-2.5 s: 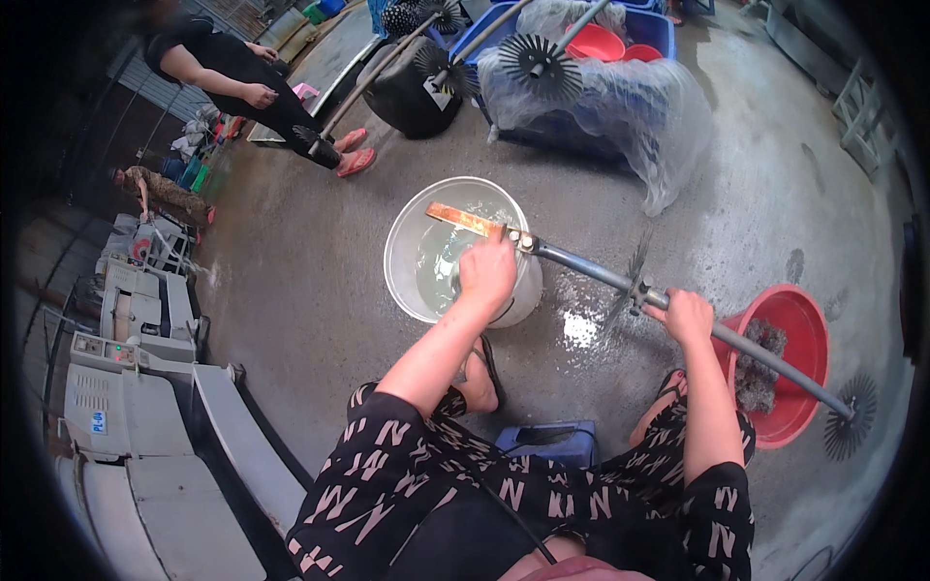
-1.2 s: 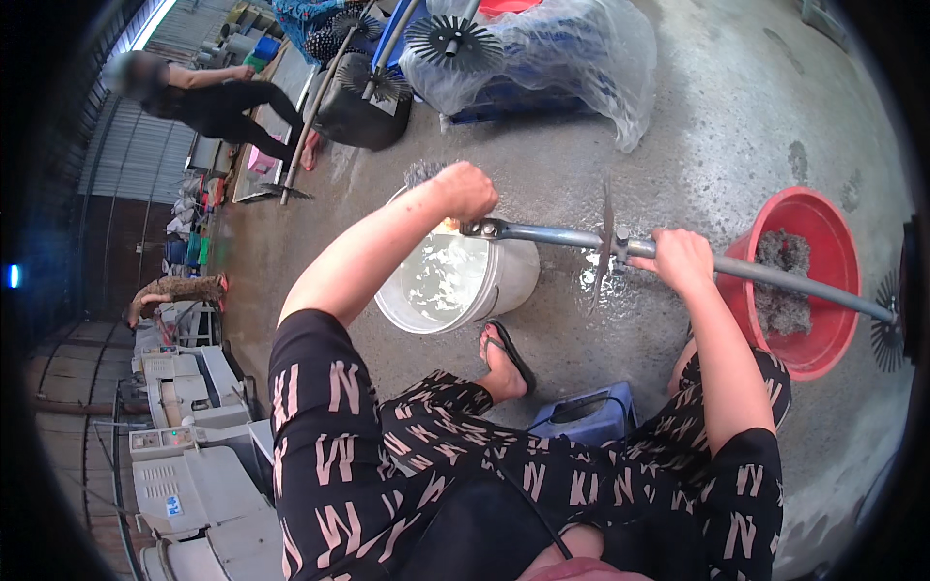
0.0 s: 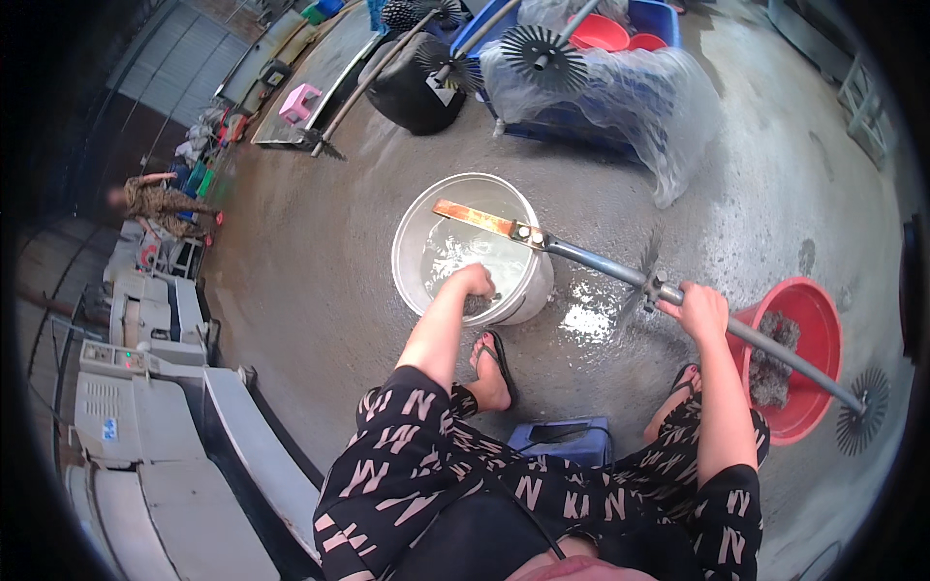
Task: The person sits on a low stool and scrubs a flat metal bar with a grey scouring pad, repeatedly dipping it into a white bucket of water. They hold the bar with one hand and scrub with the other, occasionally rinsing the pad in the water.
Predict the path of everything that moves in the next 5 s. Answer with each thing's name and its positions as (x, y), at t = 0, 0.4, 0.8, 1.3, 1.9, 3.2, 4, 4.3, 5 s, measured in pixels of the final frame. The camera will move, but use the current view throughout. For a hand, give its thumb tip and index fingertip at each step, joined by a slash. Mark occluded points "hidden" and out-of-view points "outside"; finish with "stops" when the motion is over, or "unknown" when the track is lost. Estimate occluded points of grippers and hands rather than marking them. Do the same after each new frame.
grey steel wool scouring pad: (477, 302) (475, 297) (468, 298) (478, 293) (474, 286) (465, 273) (477, 292) (482, 285) (480, 282)
left hand: (481, 296)/(483, 285) (513, 247)/(506, 240) (519, 259)/(517, 253) (520, 255)/(518, 243) (522, 262)/(517, 255) (477, 283)/(476, 282) (527, 251)/(525, 246) (529, 243)/(526, 239) (484, 265)/(480, 263)

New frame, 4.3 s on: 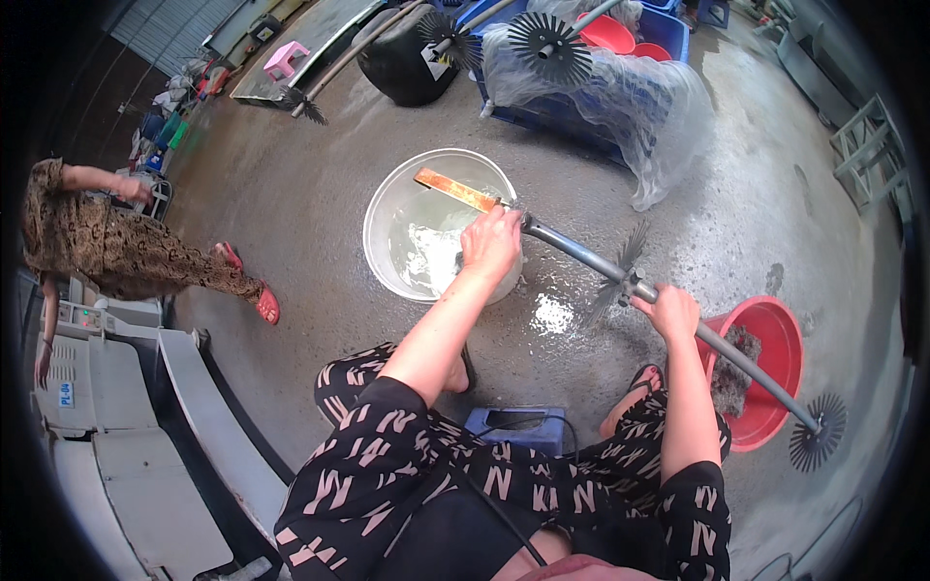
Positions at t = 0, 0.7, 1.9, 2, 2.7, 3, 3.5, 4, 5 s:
grey steel wool scouring pad: (464, 260) (457, 258) (485, 260) (490, 262) (486, 259) (463, 258) (459, 247) (449, 268) (498, 220)
left hand: (516, 224)/(514, 220) (463, 241)/(459, 239) (493, 226)/(495, 215) (504, 215)/(505, 205) (493, 220)/(495, 211) (470, 234)/(473, 230) (469, 206)/(474, 200) (455, 254)/(455, 252) (508, 231)/(505, 213)
right hand: (632, 302)/(657, 300) (630, 302)/(655, 300) (623, 301)/(650, 299) (622, 301)/(650, 299) (624, 302)/(651, 300) (622, 303)/(650, 301) (629, 301)/(654, 299) (638, 302)/(660, 297) (636, 212)/(643, 199)

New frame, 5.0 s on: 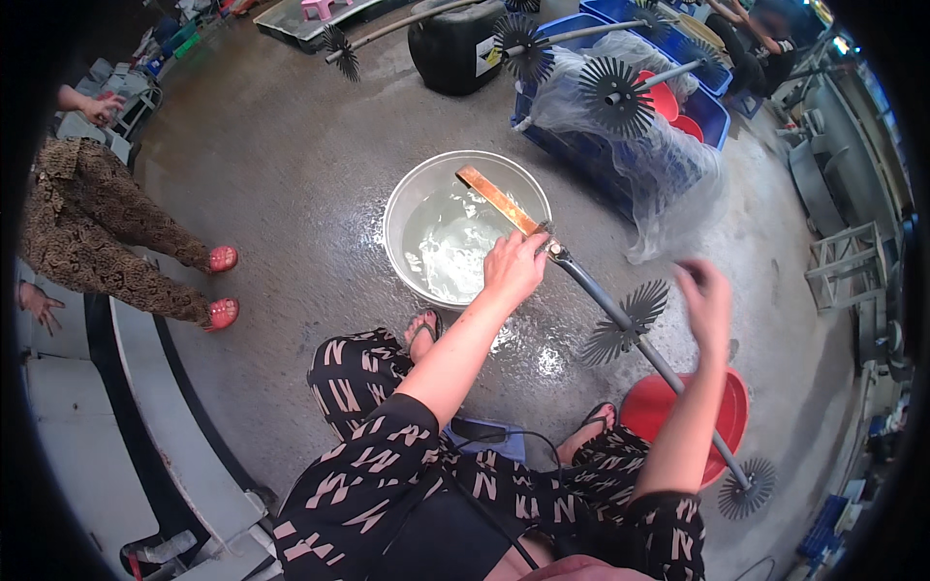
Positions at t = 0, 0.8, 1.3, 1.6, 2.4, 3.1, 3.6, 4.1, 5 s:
grey steel wool scouring pad: (538, 241) (539, 252) (543, 251) (548, 248) (552, 250) (537, 262) (538, 246) (488, 274) (495, 220)
left hand: (545, 255)/(546, 237) (538, 258)/(526, 244) (536, 260)/(525, 249) (543, 256)/(531, 247) (540, 260)/(531, 249) (528, 265)/(519, 256) (530, 258)/(523, 247) (481, 290)/(486, 277) (504, 193)/(503, 183)
right hand: (669, 278)/(675, 268) (568, 234)/(572, 236) (569, 229)/(579, 232) (571, 225)/(577, 227) (581, 229)/(588, 230) (571, 228)/(576, 228) (572, 216)/(577, 215) (656, 242)/(664, 239) (637, 356)/(653, 356)

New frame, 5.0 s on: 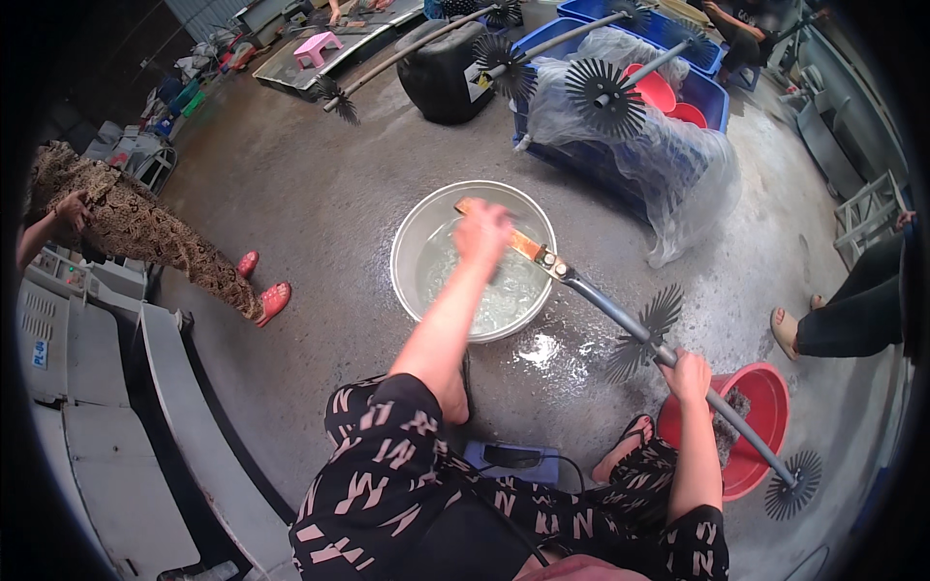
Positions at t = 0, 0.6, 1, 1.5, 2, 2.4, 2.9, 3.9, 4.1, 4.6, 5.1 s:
grey steel wool scouring pad: (494, 250) (448, 293) (475, 203) (547, 240) (486, 220) (464, 304) (494, 243) (476, 242) (489, 284) (457, 231) (463, 217)
left hand: (499, 221)/(496, 211) (463, 293)/(458, 271) (485, 201)/(472, 186) (547, 231)/(534, 215) (503, 218)/(491, 208) (472, 305)/(475, 289) (510, 217)/(501, 202) (494, 223)/(490, 208) (496, 257)/(495, 242) (466, 213)/(456, 198) (452, 193)/(434, 193)
right hand: (659, 365)/(676, 362) (661, 366)/(675, 364) (669, 358)/(676, 355) (670, 357)/(679, 355) (659, 350)/(674, 344) (651, 365)/(670, 366) (657, 353)/(668, 352) (658, 352)/(666, 349) stops

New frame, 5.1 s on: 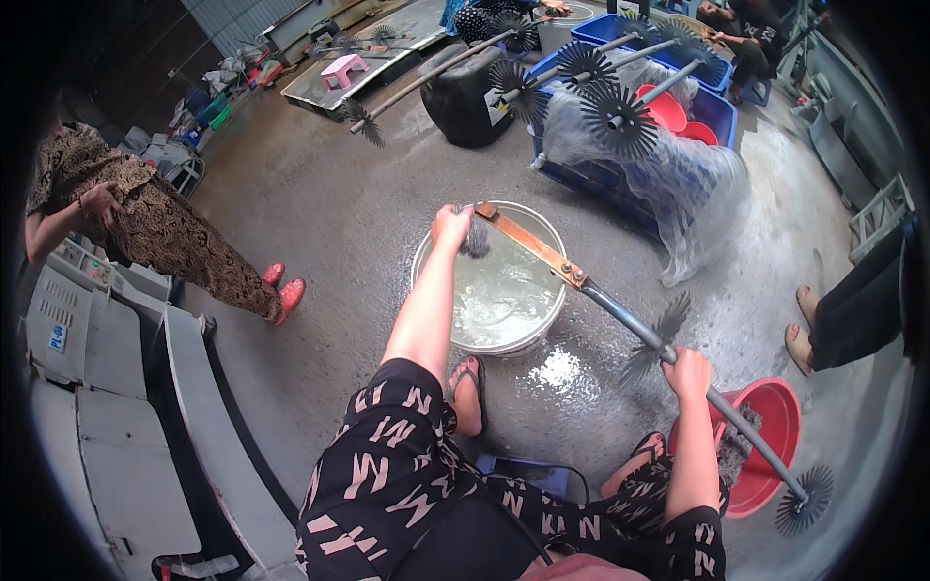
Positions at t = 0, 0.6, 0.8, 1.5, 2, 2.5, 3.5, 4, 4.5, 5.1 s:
grey steel wool scouring pad: (475, 237) (501, 272) (510, 285) (547, 267) (482, 278) (472, 242) (453, 267) (454, 235) (473, 263) (476, 266)
left hand: (464, 214)/(447, 214) (514, 255)/(508, 241) (526, 253)/(523, 236) (543, 278)/(547, 251) (494, 251)/(496, 223) (475, 239)/(484, 210) (466, 238)/(482, 211) (462, 233)/(477, 215) (477, 244)/(481, 221) (478, 238)/(492, 217)

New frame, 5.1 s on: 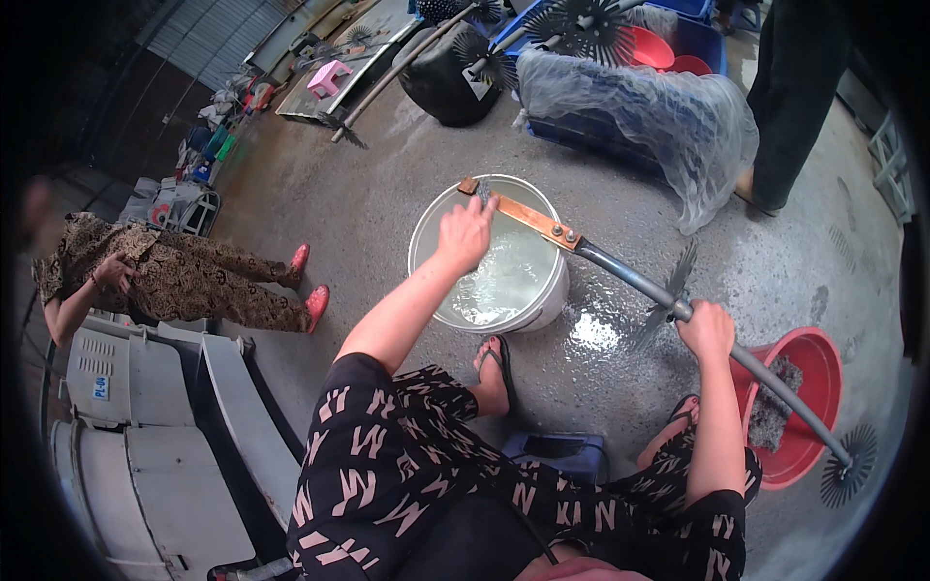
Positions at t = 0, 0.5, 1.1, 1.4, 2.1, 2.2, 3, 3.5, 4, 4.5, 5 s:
grey steel wool scouring pad: (475, 244) (503, 271) (473, 251) (473, 249) (481, 265) (470, 286) (488, 226) (483, 246) (481, 254) (497, 239) (500, 242)
left hand: (471, 216)/(483, 192) (515, 241)/(518, 208) (490, 223)/(497, 195) (484, 220)/(493, 195) (494, 255)/(497, 234) (487, 273)/(478, 250) (504, 207)/(489, 193) (487, 230)/(468, 219) (488, 233)/(480, 218) (493, 208)/(485, 195) (493, 215)/(485, 200)

